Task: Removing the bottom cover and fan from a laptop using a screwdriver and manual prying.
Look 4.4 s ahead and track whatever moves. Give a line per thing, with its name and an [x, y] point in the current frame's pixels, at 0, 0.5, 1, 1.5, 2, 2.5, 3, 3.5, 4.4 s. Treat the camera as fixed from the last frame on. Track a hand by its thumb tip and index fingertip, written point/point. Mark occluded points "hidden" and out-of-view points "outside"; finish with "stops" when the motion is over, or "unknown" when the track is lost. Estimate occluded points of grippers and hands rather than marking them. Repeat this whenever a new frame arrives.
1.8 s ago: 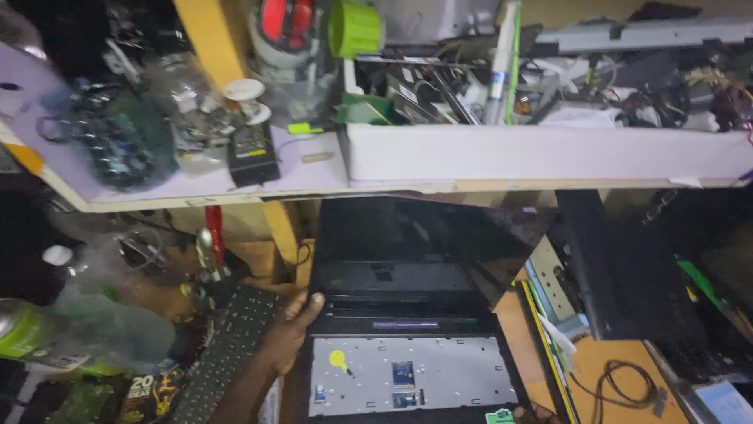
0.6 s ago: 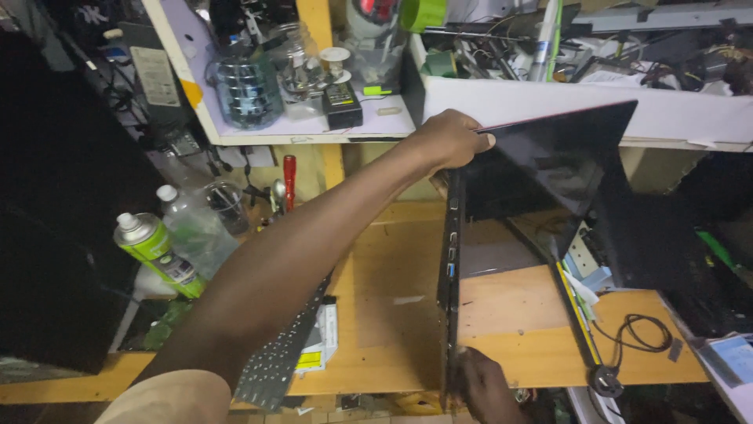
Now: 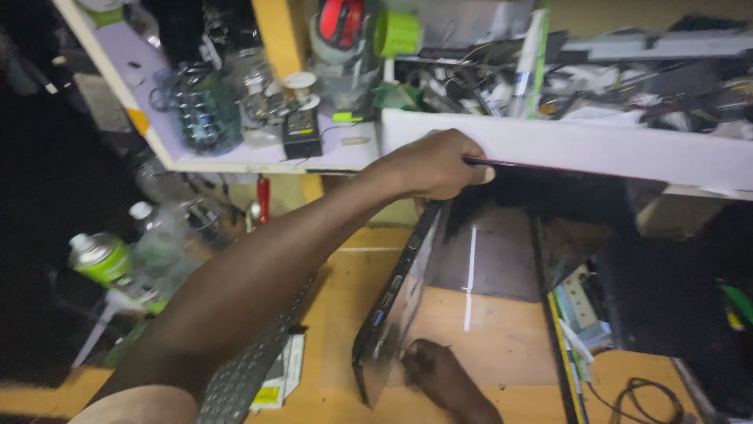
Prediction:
black laptop: [429, 253] [407, 262] [369, 254] [370, 254] [371, 252] [372, 252] [380, 252] [383, 253] [381, 245]
small screwdriver with translucent yellow handle: hidden [465, 348] [461, 347] [414, 332] [418, 328] [445, 300] [446, 267] [449, 281] [444, 313]
left hand: [491, 175]/[484, 177] [454, 190]/[451, 177] [342, 359]/[362, 280] [322, 351]/[352, 311] [340, 330]/[344, 322] [366, 339]/[348, 310] [372, 340]/[376, 318] [359, 353]/[376, 323] [353, 361]/[370, 323]
right hand: [403, 358]/[411, 371] [450, 314]/[440, 329] [486, 286]/[467, 309] [464, 313]/[438, 330] [470, 303]/[436, 322] [484, 304]/[462, 309] [477, 246]/[463, 274] [419, 263]/[416, 270] [453, 335]/[447, 332]

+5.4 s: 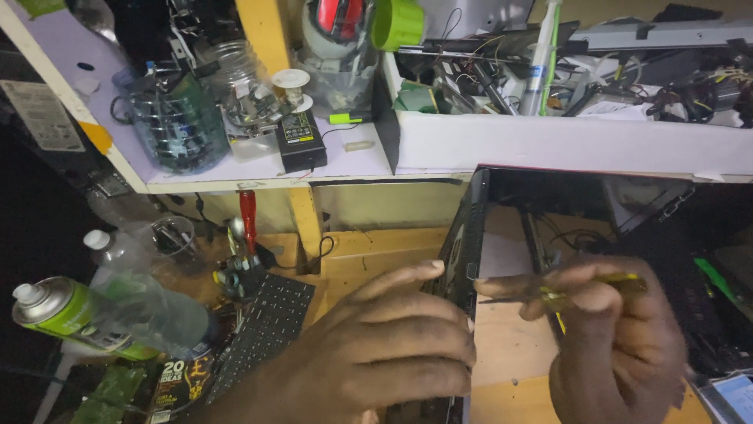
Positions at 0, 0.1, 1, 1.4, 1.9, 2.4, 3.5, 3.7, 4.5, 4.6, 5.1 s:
black laptop: [461, 289] [461, 286] [464, 285] [459, 283] [460, 279] [458, 272] [459, 287] [460, 286] [457, 287] [456, 290] [462, 285]
small screwdriver with translucent yellow handle: [562, 293] [553, 285] [516, 260] [508, 256] [501, 341] [454, 328] [540, 264] [532, 259] [500, 248] [492, 250] [555, 200]
left hand: [428, 409]/[461, 390] [432, 415]/[465, 394] [449, 410]/[476, 395] [437, 402]/[478, 395] [446, 409]/[491, 390] [441, 406]/[479, 382] [424, 392]/[475, 389] [428, 399]/[476, 387] [436, 412]/[485, 385] [440, 409]/[487, 386] [432, 414]/[481, 390]
right hand: [609, 288]/[581, 287] [592, 277]/[564, 277] [527, 241]/[504, 269] [509, 234]/[484, 279] [484, 315]/[468, 305] [449, 329]/[448, 317] [550, 247]/[527, 266] [547, 238]/[522, 263] [489, 267]/[482, 275] [486, 268]/[479, 268] [542, 209]/[535, 224]

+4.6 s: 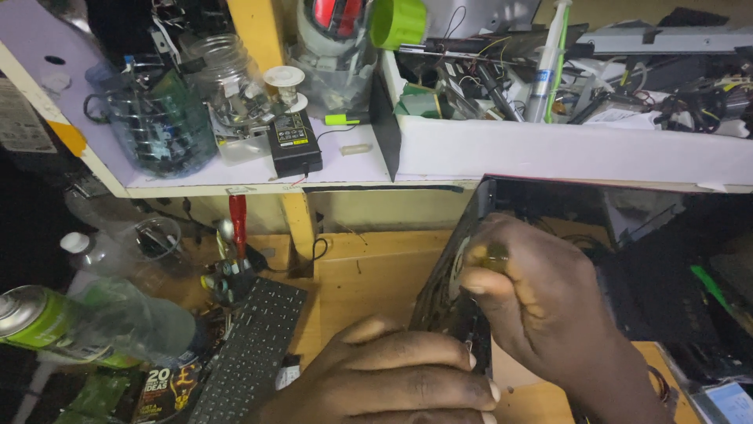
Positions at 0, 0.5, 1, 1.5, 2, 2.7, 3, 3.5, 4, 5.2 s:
black laptop: [453, 300] [460, 295] [460, 298] [451, 289] [453, 286] [453, 291] [453, 295] [455, 295] [461, 290] [498, 318]
small screwdriver with translucent yellow handle: [492, 259] [561, 208] [539, 244] [477, 324] [486, 356] [506, 358] [511, 363] [526, 369] [538, 377] [546, 295]
left hand: outside/[485, 403] outside/[479, 408] [414, 369]/[461, 369] outside/[501, 402] [467, 402]/[500, 398] [445, 399]/[489, 380] [430, 373]/[472, 371] [435, 417]/[479, 390] [457, 404]/[497, 395] outside
right hand: [487, 279]/[477, 277] [548, 218]/[539, 232] [551, 228]/[519, 259] [456, 327]/[466, 312] [491, 334]/[467, 311] [484, 350]/[471, 324] [490, 341]/[471, 331] [495, 351]/[476, 338] [558, 330]/[517, 318] [551, 301]/[511, 335]

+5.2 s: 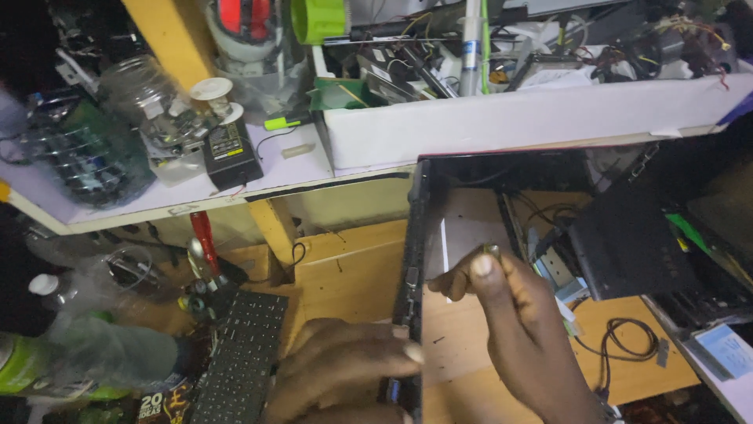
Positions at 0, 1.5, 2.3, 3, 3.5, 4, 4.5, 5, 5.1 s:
black laptop: [412, 294] [589, 365] [514, 361] [432, 335] [428, 304] [416, 293] [413, 304] [407, 317] [407, 319]
small screwdriver with translucent yellow handle: [476, 265] outside [735, 298] [419, 213] [344, 221] [347, 218] [405, 318] [405, 368] [406, 370]
left hand: outside/[407, 422] [450, 264]/[451, 264] [373, 344]/[384, 334] [346, 379]/[345, 355] [376, 374]/[394, 386] [330, 289]/[318, 273] [331, 290]/[337, 296] [333, 317]/[339, 333] [333, 317]/[338, 333]
right hand: [478, 271]/[452, 309] outside [651, 290]/[696, 330] [387, 239]/[430, 237] [329, 253]/[354, 235] [329, 247]/[353, 238] [388, 312]/[389, 304] [393, 366]/[396, 355] [395, 367]/[397, 358]

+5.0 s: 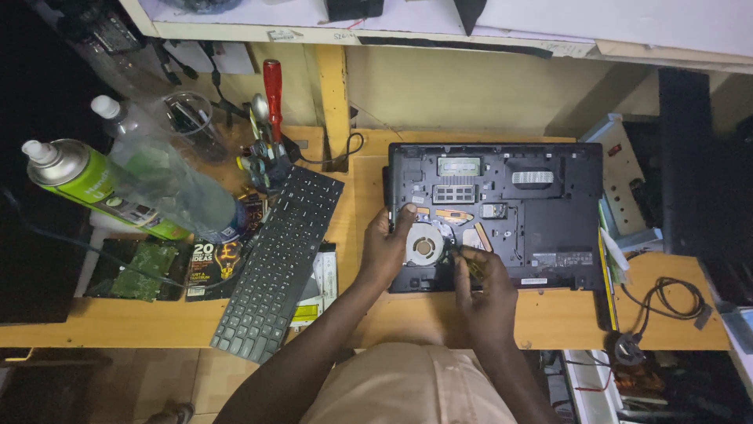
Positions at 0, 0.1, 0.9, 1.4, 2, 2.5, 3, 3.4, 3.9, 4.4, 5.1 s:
small screwdriver with translucent yellow handle: [473, 266] [474, 269] hidden hidden hidden hidden hidden [464, 228] [466, 223] [480, 223] [437, 213]
left hand: [414, 201]/[414, 219] [413, 201]/[413, 219] [389, 197]/[409, 215] [385, 198]/[403, 214] [385, 202]/[409, 216] [387, 202]/[407, 216] [390, 203]/[410, 219] [409, 200]/[401, 199] [415, 209]/[393, 207] [406, 224]/[387, 198] [399, 234]/[408, 224]
right hand: [461, 263]/[466, 253] [462, 264]/[467, 256] [446, 234]/[461, 251] [454, 245]/[450, 225] [448, 256]/[444, 233] [455, 252]/[450, 236] [460, 253]/[456, 234] [463, 232]/[453, 225] [456, 224]/[451, 219] [472, 227]/[467, 221] [429, 207]/[425, 211]

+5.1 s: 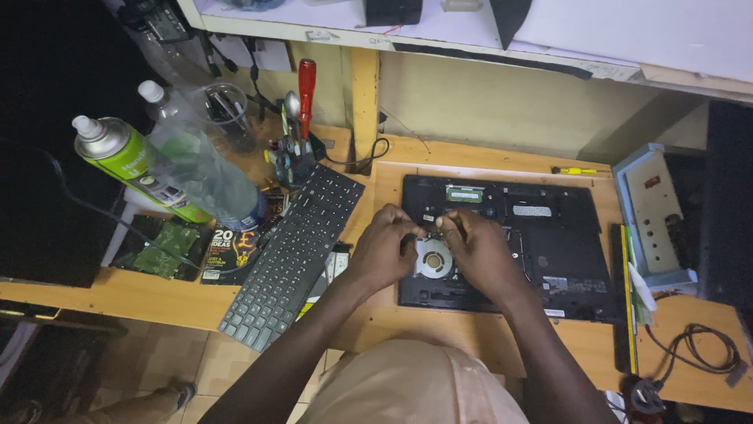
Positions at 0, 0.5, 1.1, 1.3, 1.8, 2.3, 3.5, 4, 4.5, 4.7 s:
small screwdriver with translucent yellow handle: [451, 226] [442, 220] [430, 216] hidden hidden hidden hidden hidden [441, 221] [442, 217]
left hand: [410, 243]/[420, 234] [412, 250]/[420, 233] [415, 248]/[418, 232] [423, 240]/[417, 231] [417, 231]/[415, 229] [425, 233]/[419, 225] [427, 234]/[421, 225] [430, 231]/[424, 224] [428, 238]/[425, 219] [432, 260]/[424, 231]
right hand: [443, 219]/[439, 223] [439, 211]/[438, 214] [428, 216]/[431, 217] [423, 208]/[445, 223] [420, 232]/[422, 216] [428, 227]/[422, 217] [431, 221]/[437, 229] [435, 214]/[439, 211] [432, 225]/[434, 216] [434, 225]/[434, 214]

